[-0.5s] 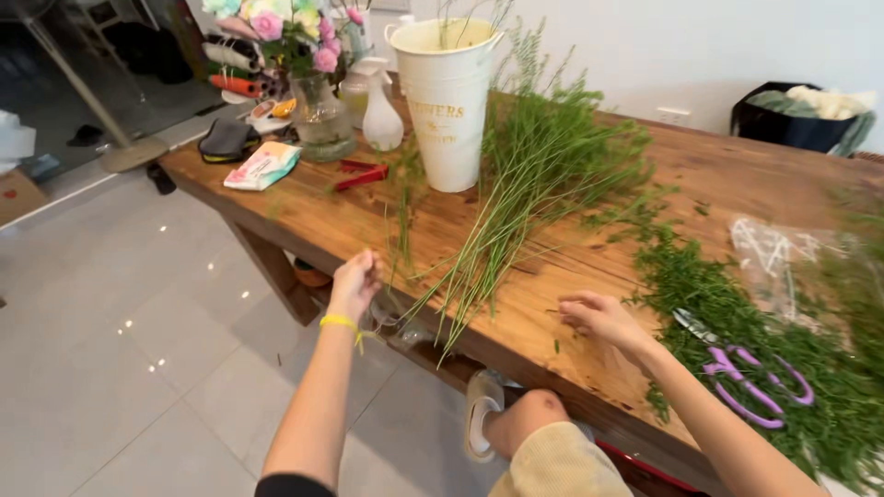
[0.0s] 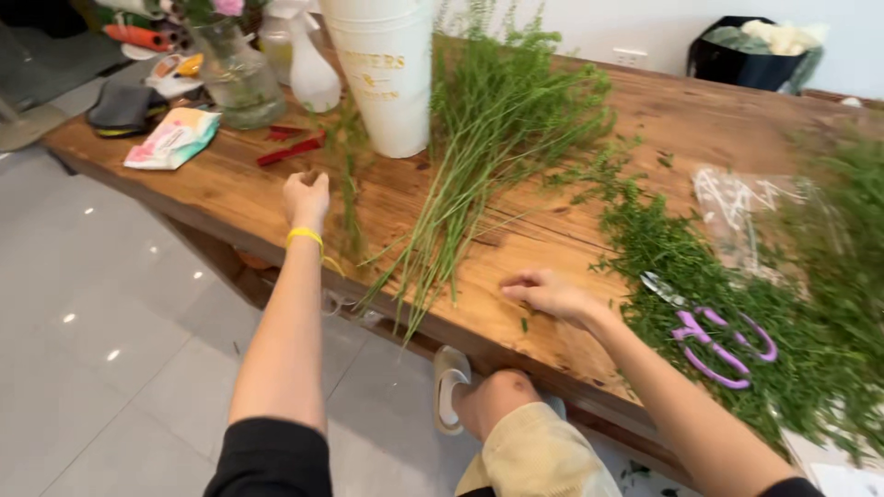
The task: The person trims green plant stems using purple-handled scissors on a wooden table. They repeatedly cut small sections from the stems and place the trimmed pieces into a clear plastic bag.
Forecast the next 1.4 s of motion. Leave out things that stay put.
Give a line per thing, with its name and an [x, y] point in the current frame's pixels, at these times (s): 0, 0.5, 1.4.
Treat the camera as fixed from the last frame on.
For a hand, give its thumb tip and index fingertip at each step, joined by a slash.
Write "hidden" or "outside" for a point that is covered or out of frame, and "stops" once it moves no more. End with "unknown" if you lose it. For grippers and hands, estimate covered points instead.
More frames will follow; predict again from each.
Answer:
left hand: [323, 171]/[308, 173] [566, 255]/[565, 249] [649, 314]/[645, 300]
right hand: [503, 290]/[501, 284] [576, 263]/[570, 259] outside

